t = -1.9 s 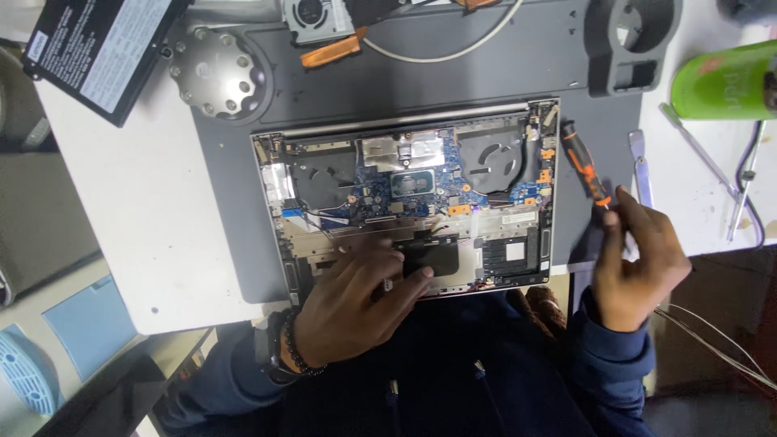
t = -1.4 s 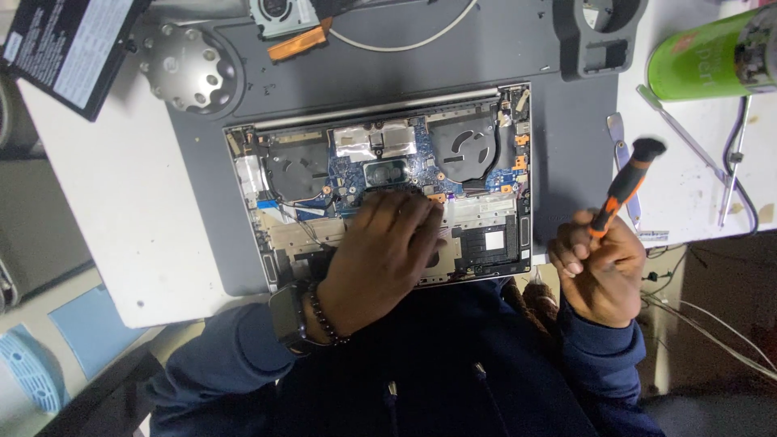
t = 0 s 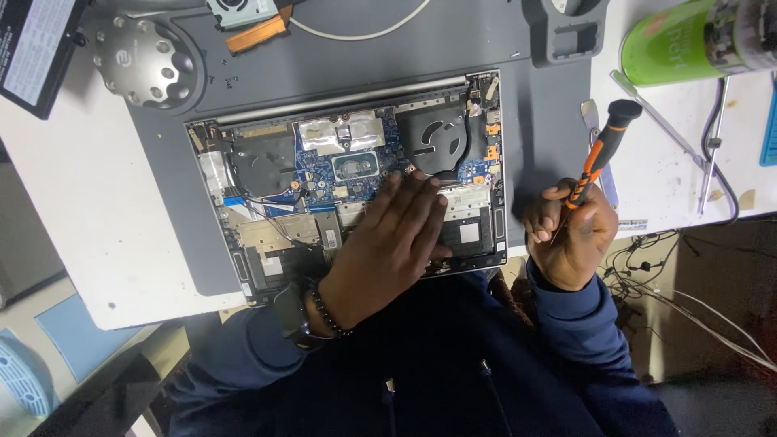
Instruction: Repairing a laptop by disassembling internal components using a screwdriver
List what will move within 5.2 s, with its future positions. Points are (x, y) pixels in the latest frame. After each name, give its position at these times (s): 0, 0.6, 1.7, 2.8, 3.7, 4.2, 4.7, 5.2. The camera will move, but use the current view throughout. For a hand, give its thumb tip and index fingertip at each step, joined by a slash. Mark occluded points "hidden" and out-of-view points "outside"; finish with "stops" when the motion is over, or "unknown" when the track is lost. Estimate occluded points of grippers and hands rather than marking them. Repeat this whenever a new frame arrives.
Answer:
orange and black screwdriver: (590, 172) (584, 178) (529, 179) (521, 163) (516, 170) (512, 172) stops
left hand: (455, 250)/(445, 202) (467, 236)/(467, 231) (479, 212)/(494, 161) (473, 201)/(487, 159) (471, 203)/(485, 171) (477, 206)/(484, 162) (472, 205)/(485, 168) (476, 207)/(487, 160)
right hand: (593, 203)/(548, 191) (580, 215)/(546, 206) (507, 194)/(503, 183) (505, 174)/(502, 174) (513, 181)/(500, 178) (508, 186)/(502, 176) (507, 186)/(502, 172) (508, 185)/(499, 169)

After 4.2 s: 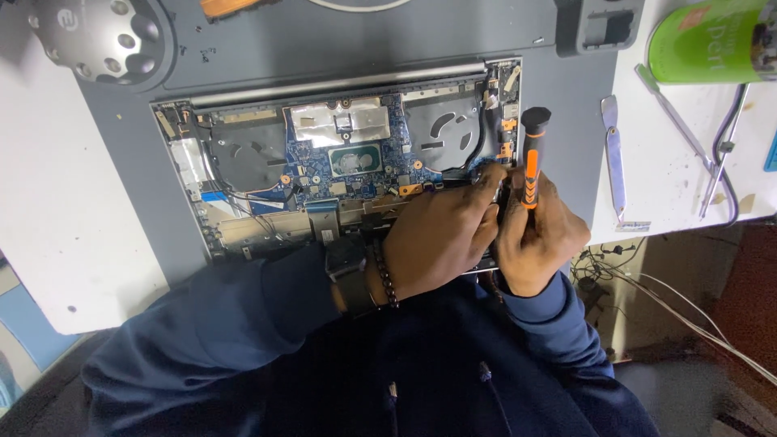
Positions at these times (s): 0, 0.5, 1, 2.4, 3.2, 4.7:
orange and black screwdriver: (531, 176) (530, 176) (527, 175) (605, 191) (607, 185) (620, 184)
left hand: (494, 212)/(503, 165) (488, 211)/(505, 171) (491, 212)/(507, 162) (285, 291)/(297, 307) (438, 271)/(437, 295) (427, 343)/(435, 313)
right hand: (527, 192)/(518, 178) (526, 192)/(518, 174) (528, 191)/(516, 171) (561, 202)/(544, 191) (560, 193)/(548, 186) (567, 203)/(557, 189)

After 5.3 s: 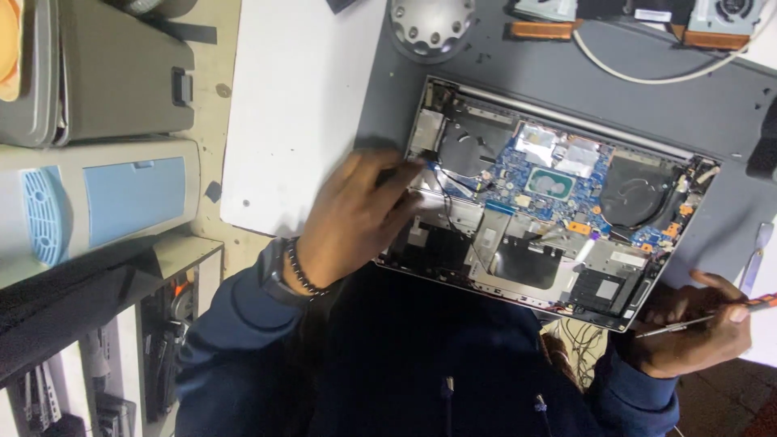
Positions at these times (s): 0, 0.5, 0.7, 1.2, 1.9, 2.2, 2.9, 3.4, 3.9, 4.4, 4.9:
orange and black screwdriver: (732, 311) (737, 311) (745, 309) (757, 300) (745, 298) (736, 297) (730, 294) (737, 297) (750, 292) (751, 324) (748, 304)
thin black antenna wires: (444, 197) (437, 183) (436, 181) (452, 199) (450, 173) (440, 149) (423, 132) (418, 136) (427, 127) stops
left hand: (423, 203)/(419, 167) (434, 182)/(419, 159) (435, 182)/(423, 157) (442, 189)/(439, 172) (443, 180)/(437, 173) (419, 155)/(431, 150) (410, 168)/(412, 142) (390, 170)/(390, 153) (445, 252)/(454, 250) (454, 211)/(482, 187) (452, 202)/(477, 165)
right hand: (742, 316)/(697, 275) (761, 316)/(713, 280) (757, 315)/(711, 279) (726, 300)/(694, 290) (713, 293)/(721, 267) (710, 289)/(716, 264) (708, 284)/(714, 265) (710, 286)/(718, 264) (707, 290)/(714, 266) (689, 300)/(721, 288) (702, 295)/(687, 297)

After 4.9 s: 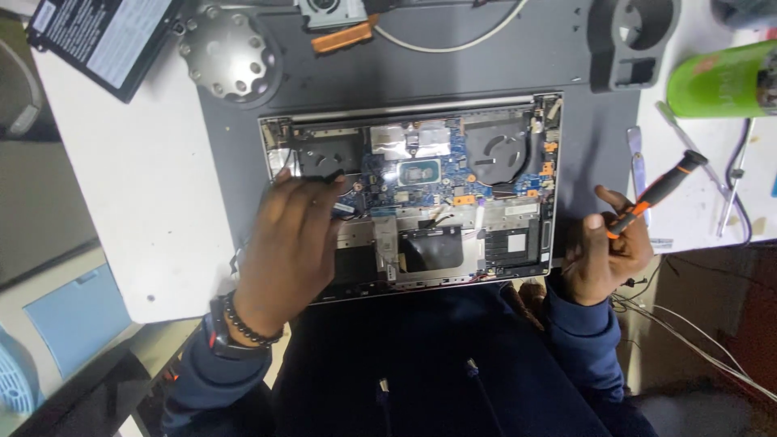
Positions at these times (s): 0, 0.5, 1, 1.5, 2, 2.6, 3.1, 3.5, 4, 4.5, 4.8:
left hand: (340, 222)/(342, 182) (325, 222)/(338, 180) (341, 222)/(345, 205) (341, 214)/(350, 194) (330, 212)/(326, 208) (341, 214)/(335, 172) (349, 217)/(330, 171) (336, 217)/(329, 175) (349, 220)/(339, 183) stops
right hand: (596, 216)/(591, 221) (590, 214)/(596, 193) (592, 213)/(596, 194) (590, 214)/(594, 196) (581, 213)/(592, 196) (579, 215)/(591, 199) (586, 221)/(588, 207) (587, 220)/(590, 203) (588, 219)/(591, 207) (590, 219)/(591, 207) (587, 221)/(583, 237)

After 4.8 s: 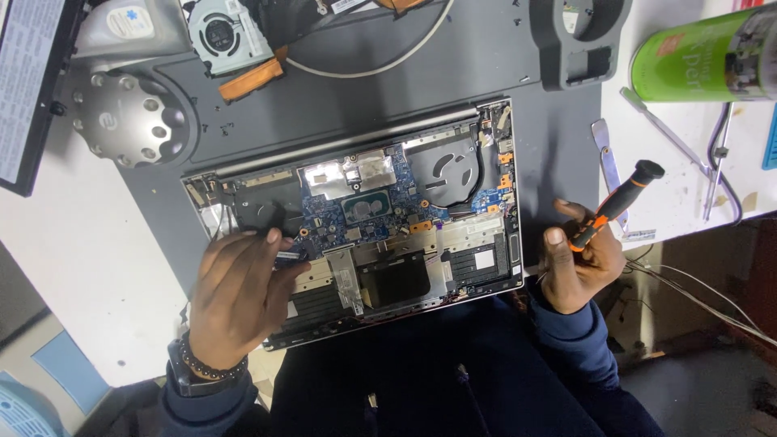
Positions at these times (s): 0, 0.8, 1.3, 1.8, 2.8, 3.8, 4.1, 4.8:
orange and black screwdriver: (601, 221) (595, 251) (595, 257) (589, 249) (564, 256) (552, 274) stops
left hand: (297, 262)/(276, 234) (303, 260)/(288, 236) (300, 260)/(289, 241) (300, 258)/(292, 237) (307, 259)/(294, 245) (303, 260)/(300, 264) (301, 247)/(298, 235) (304, 253)/(291, 231)
right hand: (556, 230)/(556, 243) (571, 220)/(561, 211) (564, 215)/(548, 220) (562, 211)/(548, 211) (542, 215)/(536, 216) (530, 236)/(528, 230) stops

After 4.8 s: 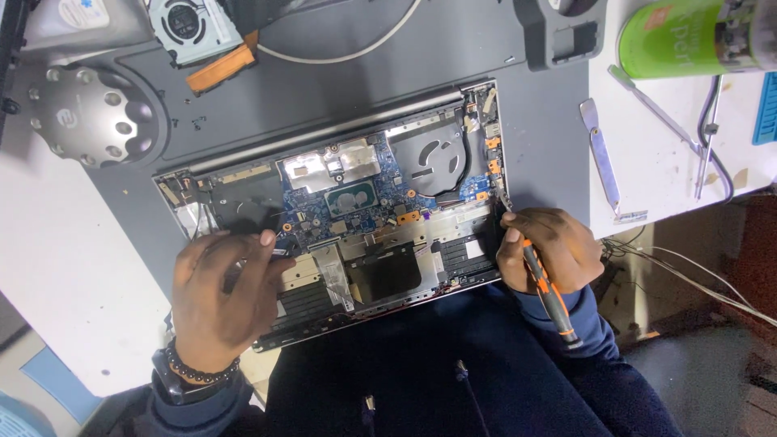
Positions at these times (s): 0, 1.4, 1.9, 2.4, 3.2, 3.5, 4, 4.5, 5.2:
orange and black screwdriver: (538, 272) (617, 98) hidden hidden (558, 262) (555, 265) (552, 261) (549, 260) (496, 213)
left hand: (285, 256)/(269, 234) (281, 255)/(269, 228) (280, 257)/(274, 227) (284, 257)/(280, 231) (306, 272)/(268, 214) (306, 287)/(269, 225) (300, 275)/(273, 231) (295, 269)/(265, 230) (298, 258)/(265, 221)
right hand: (516, 225)/(512, 220) (596, 58)/(573, 2) unknown

